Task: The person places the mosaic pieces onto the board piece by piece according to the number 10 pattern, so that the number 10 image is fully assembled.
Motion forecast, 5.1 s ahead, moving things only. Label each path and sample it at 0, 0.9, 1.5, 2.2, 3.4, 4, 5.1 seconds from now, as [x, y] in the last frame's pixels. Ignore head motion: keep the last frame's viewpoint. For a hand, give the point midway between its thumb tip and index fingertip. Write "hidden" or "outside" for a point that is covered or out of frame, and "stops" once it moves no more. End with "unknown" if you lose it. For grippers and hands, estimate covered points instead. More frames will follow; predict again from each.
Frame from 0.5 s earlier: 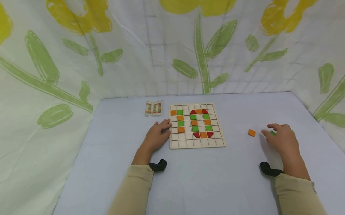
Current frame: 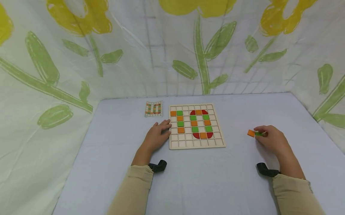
green square tile: [258, 134] [255, 134] [255, 131] [193, 134] [182, 137] stops
orange square tile: [251, 133] [251, 133] [251, 133] [251, 133] [251, 133] hidden [233, 126]
right hand: [254, 134] [253, 135] [251, 132] [191, 136] [191, 133] [239, 130] [230, 128]

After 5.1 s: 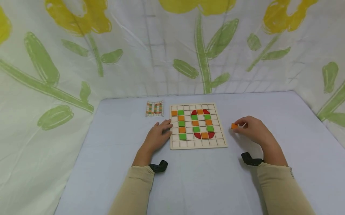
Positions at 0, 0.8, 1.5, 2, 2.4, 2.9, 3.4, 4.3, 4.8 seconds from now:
orange square tile: [234, 127] [190, 135] stops
orange square tile: [269, 144] [269, 144] [269, 144] [269, 144] [269, 144] hidden hidden [236, 135] [234, 134]
right hand: [231, 128] [187, 137] [188, 138] [192, 137] [224, 133] [259, 141] [254, 139] [235, 135] [234, 136]

